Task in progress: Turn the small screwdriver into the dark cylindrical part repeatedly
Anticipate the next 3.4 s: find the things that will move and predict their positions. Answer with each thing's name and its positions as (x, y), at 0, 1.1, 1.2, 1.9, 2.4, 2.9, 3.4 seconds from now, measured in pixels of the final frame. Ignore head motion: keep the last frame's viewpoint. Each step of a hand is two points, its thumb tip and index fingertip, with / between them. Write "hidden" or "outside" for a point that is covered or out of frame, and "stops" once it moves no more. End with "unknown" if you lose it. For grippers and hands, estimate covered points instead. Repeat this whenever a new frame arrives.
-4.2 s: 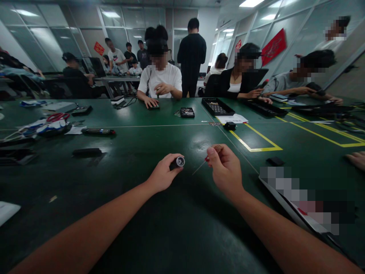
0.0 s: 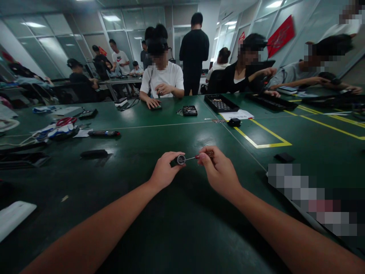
small red-handled screwdriver: (198, 158) (200, 157) (201, 157) (203, 151) (201, 154) (204, 150) (216, 140)
dark cylindrical part: (177, 161) (178, 162) (177, 161) (176, 160) (177, 160) (176, 160) (194, 171)
small round silver insert: (181, 160) (181, 160) (181, 160) (180, 158) (184, 161) (209, 167) (209, 167)
left hand: (183, 164)/(185, 154) (183, 164)/(185, 155) (183, 164)/(185, 155) (182, 163)/(183, 153) (181, 163)/(184, 155) (181, 162)/(183, 154) (195, 172)/(197, 171)
right hand: (200, 153)/(199, 154) (203, 151)/(198, 156) (203, 152)/(198, 154) (211, 141)/(207, 148) (202, 150)/(201, 153) (208, 147)/(206, 148) (221, 140)/(220, 137)

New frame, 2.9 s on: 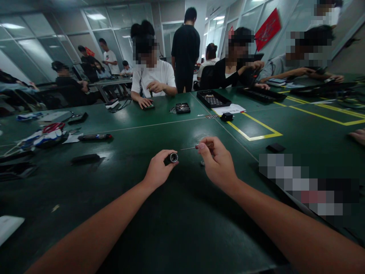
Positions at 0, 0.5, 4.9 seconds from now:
small red-handled screwdriver: (197, 147) (208, 136) (195, 149)
dark cylindrical part: (171, 159) (189, 169) hidden
left hand: (176, 161)/(177, 153) (191, 170)/(193, 169) unknown
right hand: (200, 144)/(199, 145) (213, 136)/(211, 133) (198, 147)/(197, 145)

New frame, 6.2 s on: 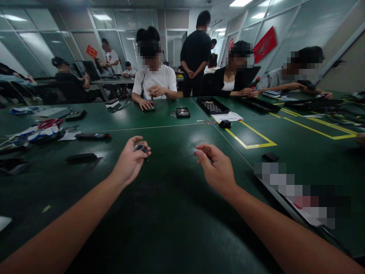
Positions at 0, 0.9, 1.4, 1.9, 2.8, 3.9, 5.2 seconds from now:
small red-handled screwdriver: (196, 154) (195, 157) (194, 156) (192, 158) (192, 162) (193, 160) (196, 154)
dark cylindrical part: (141, 150) (173, 166) (171, 163) stops
left hand: (147, 154)/(141, 139) (180, 170)/(182, 161) (178, 167)/(179, 158) stops
right hand: (197, 151)/(195, 149) (198, 153)/(195, 152) (197, 154)/(194, 154) (195, 157)/(191, 155) (197, 155)/(191, 155) (196, 155)/(193, 159) (203, 145)/(201, 150)

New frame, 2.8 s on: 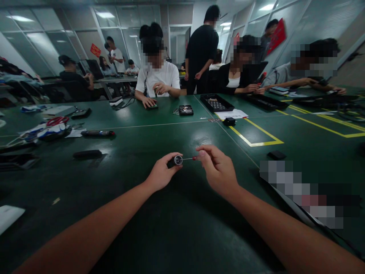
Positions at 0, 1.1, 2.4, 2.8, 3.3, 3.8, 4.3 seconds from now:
small red-handled screwdriver: (196, 158) (196, 156) (199, 151) (197, 154) (195, 155) stops
right hand: (200, 151)/(194, 152) (199, 152)/(196, 156) (207, 142)/(204, 147) (202, 146)/(198, 150) (201, 150)/(195, 153) (198, 150)/(194, 156) (199, 151)/(194, 152)

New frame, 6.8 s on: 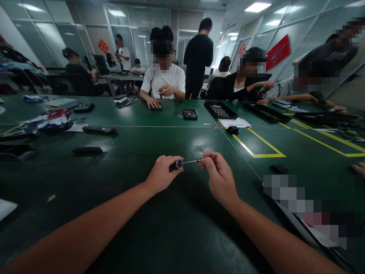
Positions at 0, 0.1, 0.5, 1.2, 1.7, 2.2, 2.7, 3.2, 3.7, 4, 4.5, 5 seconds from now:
right hand: (206, 157)/(202, 157) (206, 155)/(202, 157) (209, 151)/(207, 156) (208, 155)/(203, 157) (205, 157)/(201, 156) (204, 156)/(201, 158) (210, 151)/(208, 155) (205, 153)/(203, 157) (206, 154)/(202, 157) (210, 150)/(208, 156) (208, 152)/(204, 156) (206, 155)/(201, 157)

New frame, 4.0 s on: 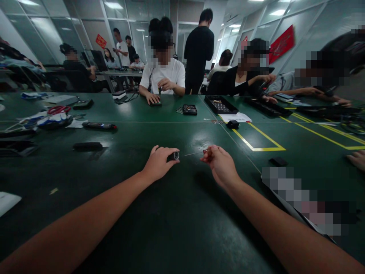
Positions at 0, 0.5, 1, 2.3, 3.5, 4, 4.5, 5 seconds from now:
left hand: (178, 160)/(180, 151) (181, 163)/(182, 153) (181, 165)/(183, 155) (182, 164)/(182, 153) (183, 166)/(184, 157) (182, 166)/(183, 156) (178, 161)/(179, 152) (180, 164)/(181, 155)
right hand: (209, 143)/(207, 149) (206, 145)/(203, 149) (204, 147)/(200, 149) (205, 146)/(201, 151) (205, 149)/(203, 149) (203, 148)/(200, 151) (207, 144)/(205, 149) (205, 147)/(201, 149)

